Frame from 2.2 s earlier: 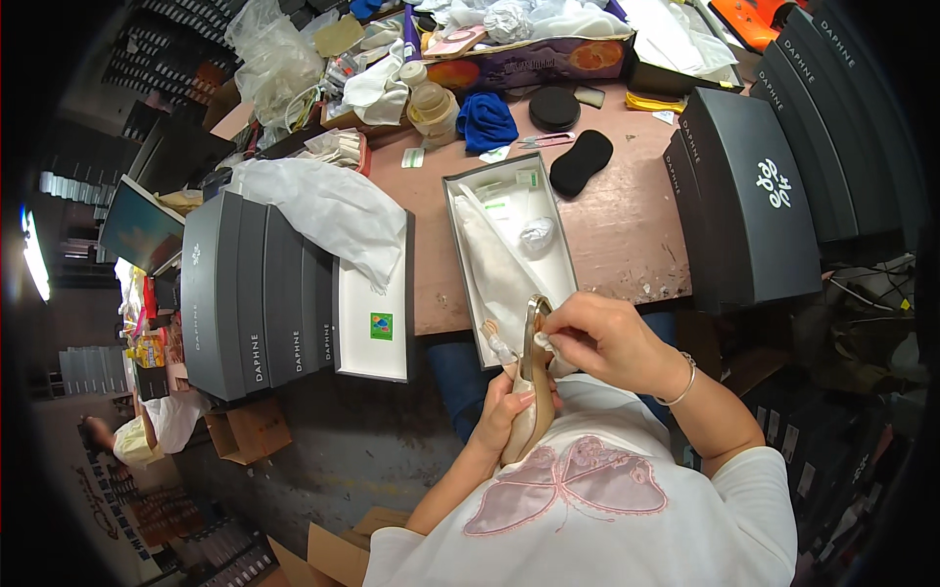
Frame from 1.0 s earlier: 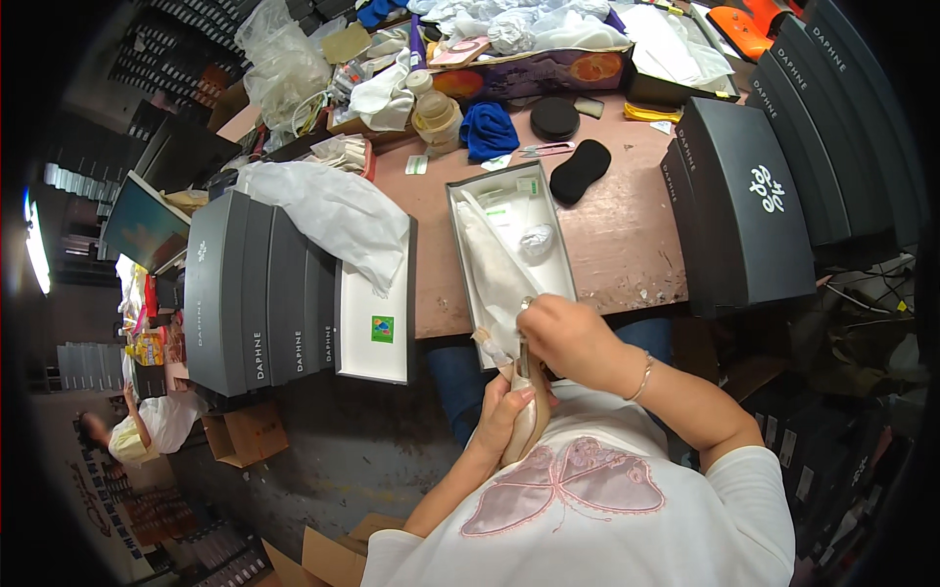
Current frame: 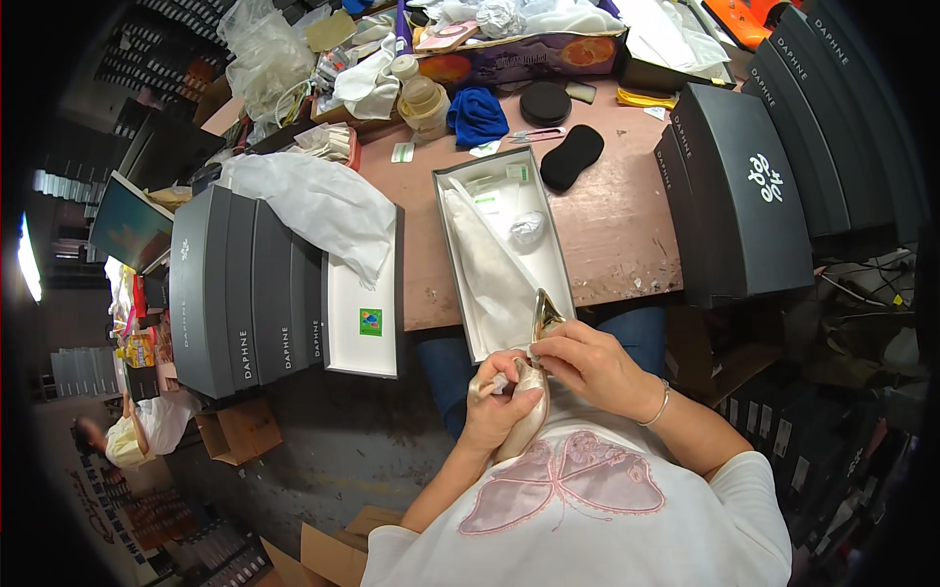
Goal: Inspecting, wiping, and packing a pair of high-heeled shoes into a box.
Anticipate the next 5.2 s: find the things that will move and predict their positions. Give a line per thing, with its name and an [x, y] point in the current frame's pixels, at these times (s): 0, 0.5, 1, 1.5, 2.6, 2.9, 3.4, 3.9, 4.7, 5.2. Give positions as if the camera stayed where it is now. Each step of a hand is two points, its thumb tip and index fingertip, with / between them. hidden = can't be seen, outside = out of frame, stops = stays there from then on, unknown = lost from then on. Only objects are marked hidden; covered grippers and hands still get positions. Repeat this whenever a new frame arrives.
champagne high-heeled slingback shoe: [532, 387] [535, 391] [532, 387] [526, 382] [506, 373] [492, 372] [489, 368] [481, 351] [479, 350] [488, 356]
small white wiping cloth: [535, 357] [536, 371] hidden hidden [569, 338] [541, 307] [487, 179] [445, 93] [460, 86] [436, 67]
clear plastic bottle with white top: [416, 91] [416, 91] [416, 91] [416, 91] [416, 91] [416, 91] [416, 91] [416, 91] [428, 77] [417, 93]
left hand: [538, 395]/[516, 363] [541, 397]/[527, 366] [538, 393]/[524, 367] [528, 387]/[516, 361] [501, 380]/[489, 356] [489, 387]/[474, 359] [492, 380]/[475, 355] [486, 362]/[470, 343] [483, 361]/[470, 341] [495, 368]/[483, 350]
right hand: [547, 365]/[541, 350] [544, 371]/[542, 362] [542, 343]/[541, 336] [543, 339]/[529, 329] [576, 265]/[566, 264] [532, 292]/[526, 280] [501, 363]/[492, 343] [425, 64]/[423, 59] [451, 54]/[460, 35] [434, 74]/[436, 54]

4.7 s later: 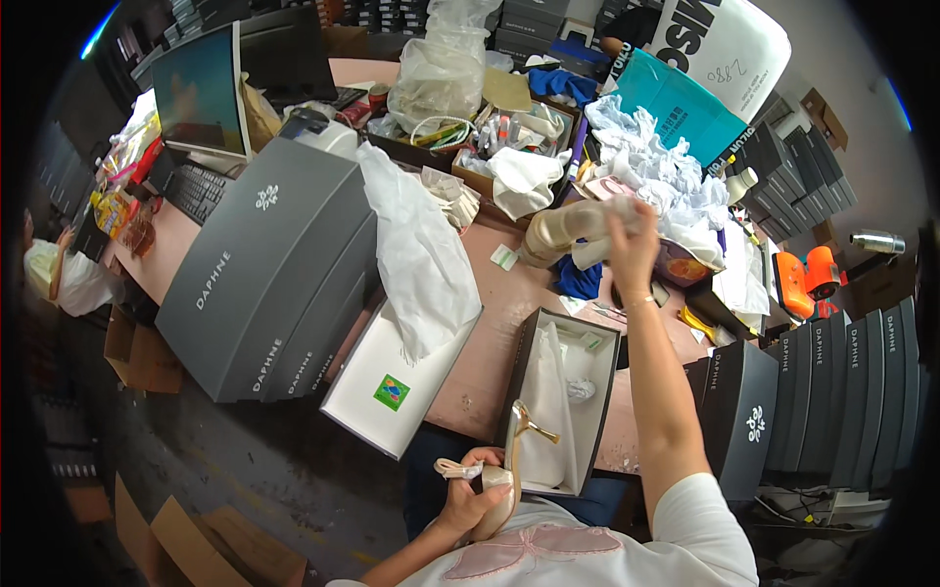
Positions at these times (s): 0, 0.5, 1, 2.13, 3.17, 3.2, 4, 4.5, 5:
champagne high-heeled slingback shoe: [505, 474] [511, 482] [510, 497] [536, 513] [527, 508] [526, 508] [520, 511] [522, 518] [527, 511]
small white wiping cloth: [599, 245] [594, 216] [609, 359] hidden [571, 487] [571, 488] hidden hidden hidden
clear plastic bottle with white top: [583, 220] [565, 225] stops
left hand: [507, 485]/[497, 463] [515, 495]/[507, 475] [507, 506]/[503, 483] [536, 520]/[534, 496] [520, 510]/[521, 491] stops
right hand: [612, 216]/[628, 204] [588, 220]/[601, 206] [601, 341]/[600, 340] [555, 502]/[556, 495] [577, 482]/[579, 475] [576, 484]/[578, 476] [543, 495]/[545, 492] [544, 500]/[544, 496] [571, 473]/[571, 468]

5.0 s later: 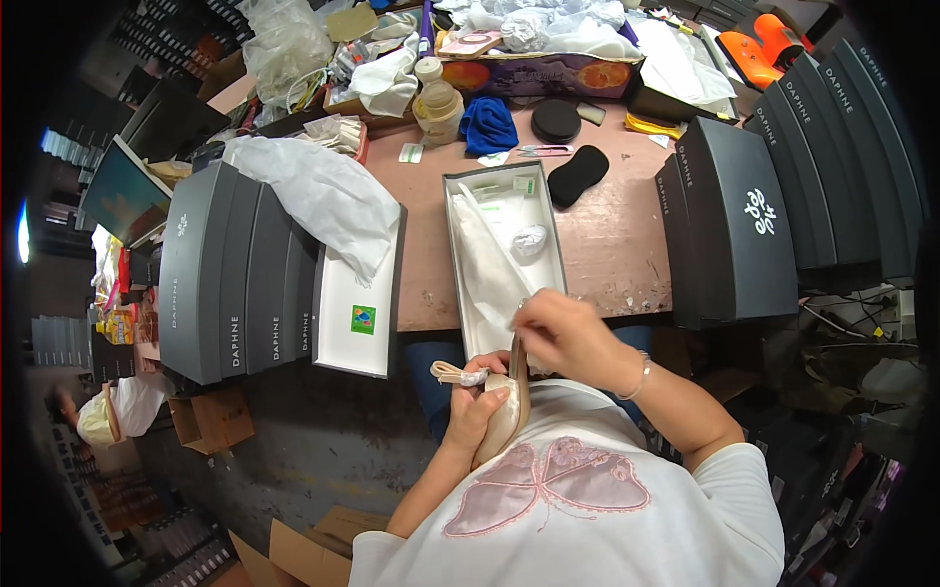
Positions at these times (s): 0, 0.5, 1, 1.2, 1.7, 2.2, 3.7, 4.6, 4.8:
champagne high-heeled slingback shoe: [511, 389] [506, 393] [512, 400] [513, 403] [507, 392] [509, 396] [504, 396] [501, 396] [498, 403]
right hand: [527, 331]/[523, 324] [521, 376]/[514, 363] [523, 375]/[521, 371] [523, 375]/[517, 369] [541, 357]/[539, 344] [518, 372]/[511, 363] [512, 372]/[512, 366] [541, 362]/[540, 352] [513, 390]/[510, 382]

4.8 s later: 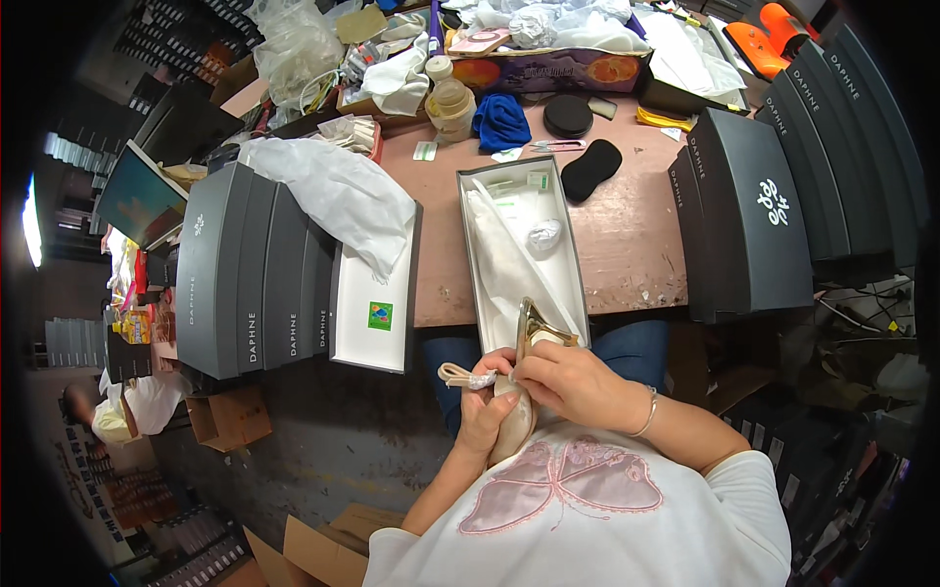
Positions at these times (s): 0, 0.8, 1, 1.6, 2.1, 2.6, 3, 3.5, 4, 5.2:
champagne high-heeled slingback shoe: [514, 396] [508, 383] [510, 388] [506, 393] [474, 372] [473, 386] [483, 385] [492, 385] [486, 374] [496, 361]
small white wiping cloth: [542, 340] [658, 321] [623, 337] [509, 363] [609, 346] [519, 361] [482, 348] [518, 303] [552, 261] [571, 335]
left hand: [514, 395]/[509, 370] [495, 393]/[493, 367] [501, 399]/[496, 372] [501, 389]/[493, 365] [448, 356]/[473, 332] [439, 350]/[467, 350] [447, 353]/[489, 336] [461, 358]/[500, 342] [451, 355]/[488, 331] [491, 373]/[515, 333]
right hand: [529, 382]/[526, 374] [650, 290]/[651, 285] [616, 300]/[615, 296] [525, 373]/[520, 361] [610, 310]/[608, 303] [531, 361]/[527, 352] [501, 355]/[491, 345] [512, 314]/[508, 306] [548, 248]/[548, 242] [548, 293]/[542, 282]

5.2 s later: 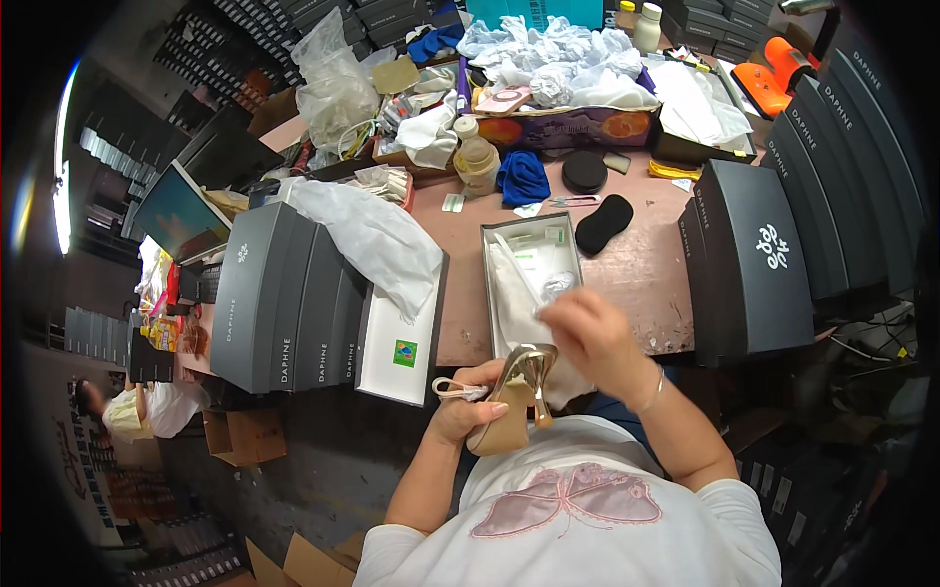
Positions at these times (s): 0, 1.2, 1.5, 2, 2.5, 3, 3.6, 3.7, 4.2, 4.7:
champagne high-heeled slingback shoe: [510, 401] [390, 315] stops
small white wiping cloth: [567, 374] [605, 307] stops
champagne high-heeled slingback shoe: hidden hidden hidden [498, 296] [606, 280] [587, 331] [471, 357] [480, 357] [483, 356] [497, 390]
white fabric dust bag: [517, 301] [522, 310] [508, 309] [486, 363] [439, 302] [521, 256] stops
white paper stuffing ball: hidden hidden hidden hidden [612, 282] [601, 325] [537, 303] [541, 304] [547, 329] [547, 329]
left hand: [501, 408]/[526, 374] [525, 390]/[470, 343] [496, 359]/[498, 335] [420, 365]/[460, 345] [330, 344]/[361, 315] [475, 293]/[502, 284] [429, 352]/[488, 343] [431, 349]/[490, 339] [453, 364]/[484, 337] [448, 342]/[449, 323]
right hand: [554, 340]/[548, 330] [530, 330]/[540, 271] [520, 329]/[509, 280] [534, 378]/[518, 342] [640, 297]/[645, 296] [640, 317]/[637, 289] [536, 329]/[533, 308] [546, 314]/[551, 301] [462, 373]/[463, 360] [469, 410]/[477, 390]

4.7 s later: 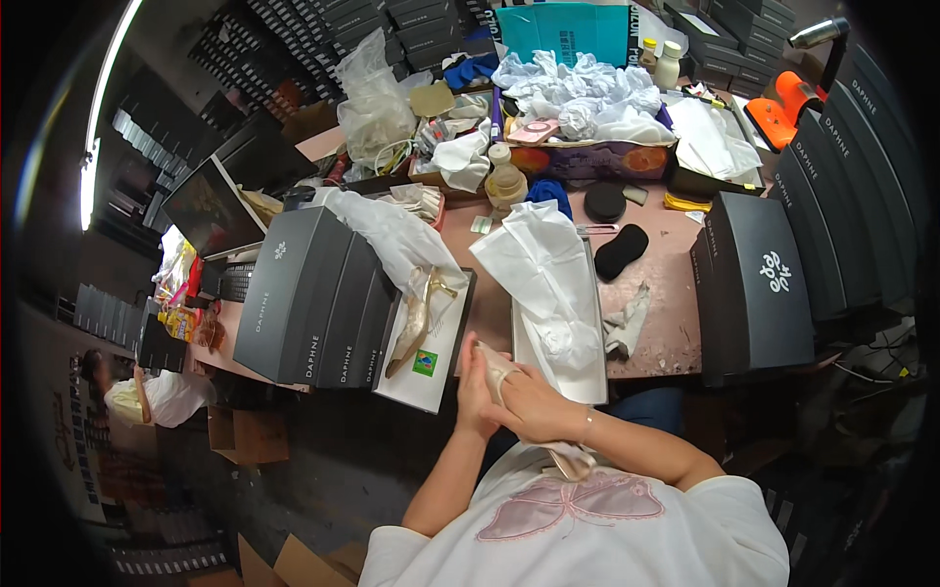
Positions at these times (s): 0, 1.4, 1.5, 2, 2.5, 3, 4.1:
champagne high-heeled slingback shoe: [514, 396] [533, 403] [539, 400] [527, 378] [542, 401] [531, 407] [547, 377]
white paper stuffing ball: [567, 342] hidden hidden [565, 334] [569, 328] [569, 328] [540, 354]
left hand: [471, 348]/[472, 331] [483, 344]/[511, 328] [492, 357]/[532, 343] [495, 363]/[538, 357] [510, 395]/[521, 363] [474, 375]/[521, 359] [541, 379]/[565, 379]
right hand: [488, 411]/[495, 395] [572, 355]/[553, 328] [572, 348]/[552, 326] [556, 360]/[554, 341] [537, 389]/[540, 370] [543, 370]/[545, 344] [547, 357]/[552, 313]

